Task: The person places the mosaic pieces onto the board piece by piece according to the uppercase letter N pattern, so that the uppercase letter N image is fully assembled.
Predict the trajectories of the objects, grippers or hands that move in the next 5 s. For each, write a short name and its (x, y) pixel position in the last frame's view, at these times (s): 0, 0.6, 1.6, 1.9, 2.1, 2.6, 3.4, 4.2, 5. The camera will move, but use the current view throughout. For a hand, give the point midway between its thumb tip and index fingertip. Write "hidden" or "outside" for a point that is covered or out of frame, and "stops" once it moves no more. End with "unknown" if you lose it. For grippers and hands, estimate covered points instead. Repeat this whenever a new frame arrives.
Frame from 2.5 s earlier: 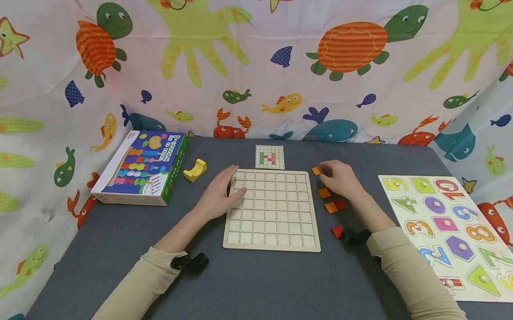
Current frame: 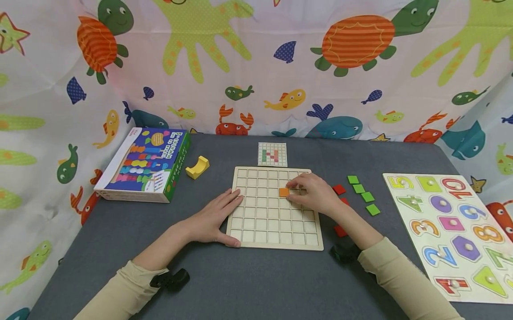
orange square tile: hidden hidden (326, 190) (311, 189) (298, 193) (285, 202) stops
orange square tile: (334, 206) (334, 206) (334, 206) (334, 206) hidden hidden hidden (334, 205) (313, 204)
right hand: (288, 193) (320, 186) (329, 190) (315, 191) (303, 196) (289, 203) (299, 195) (338, 205) (317, 206)

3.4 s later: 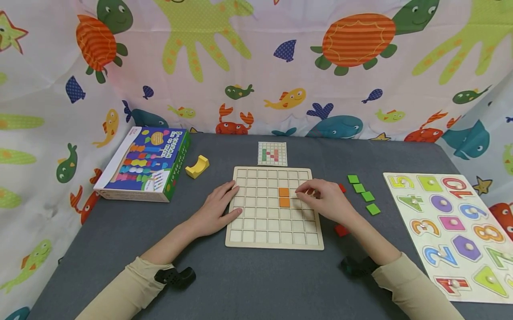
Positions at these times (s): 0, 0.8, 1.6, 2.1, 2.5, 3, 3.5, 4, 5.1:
orange square tile: hidden (334, 205) (313, 203) (287, 212) stops
red square tile: (344, 202) (344, 202) (344, 202) (344, 202) (344, 202) (344, 202) (342, 202) (341, 203) (288, 225)
right hand: (298, 195) (338, 205) (317, 206) (291, 214) (289, 215) (298, 209) (341, 201) (343, 203) (293, 227)

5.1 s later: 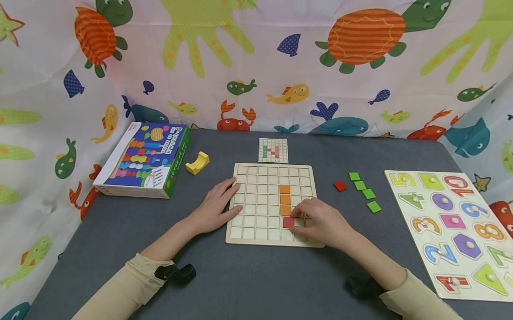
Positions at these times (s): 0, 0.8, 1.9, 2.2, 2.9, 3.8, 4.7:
red square tile: (340, 186) (340, 186) (333, 189) (332, 190) (284, 205) (273, 210) (274, 210)
right hand: (293, 224) (291, 223) (335, 191) (333, 192) (289, 206) (278, 210) (336, 221)

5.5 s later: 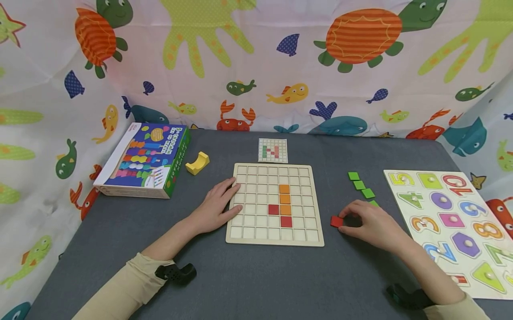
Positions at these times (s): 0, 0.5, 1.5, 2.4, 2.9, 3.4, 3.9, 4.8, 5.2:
red square tile: (337, 221) (307, 208) (262, 198) stops
green square tile: (354, 176) (354, 176) (354, 176) (354, 176) (354, 176) (346, 178) (345, 179) (307, 184) (281, 189)
right hand: (339, 223) (311, 210) (267, 199) (314, 181) (345, 177) (344, 178) (346, 180) (310, 185) (285, 192)

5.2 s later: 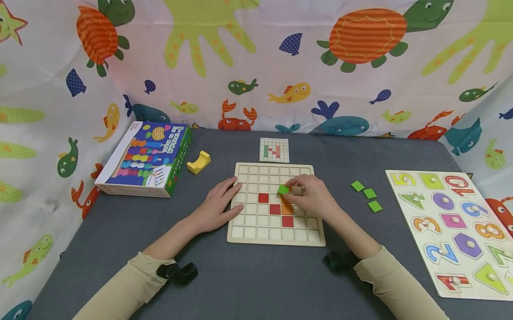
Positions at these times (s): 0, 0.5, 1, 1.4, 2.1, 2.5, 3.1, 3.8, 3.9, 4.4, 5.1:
green square tile: (283, 189) (257, 189) (253, 187) stops
green square tile: (357, 186) (357, 186) (357, 186) (357, 186) (357, 186) (358, 186) (354, 185) (307, 188) (299, 189) (267, 196) (252, 197)
right hand: (286, 191) (260, 190) (256, 189) (262, 187) (318, 183) (351, 184) (353, 184) (307, 188) (300, 189) (267, 197) (255, 199)

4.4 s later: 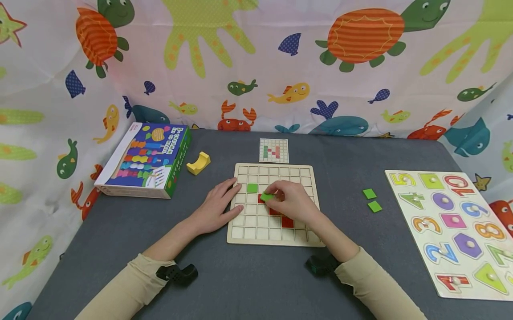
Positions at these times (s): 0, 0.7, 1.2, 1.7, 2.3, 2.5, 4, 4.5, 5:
green square tile: (267, 196) (252, 198) stops
green square tile: (370, 194) (370, 194) (370, 194) (370, 194) hidden hidden (335, 191) (301, 203) (272, 205)
right hand: (267, 198) (255, 200) (257, 198) (288, 197) (334, 198) (348, 196) (337, 192) (304, 201) (274, 204)

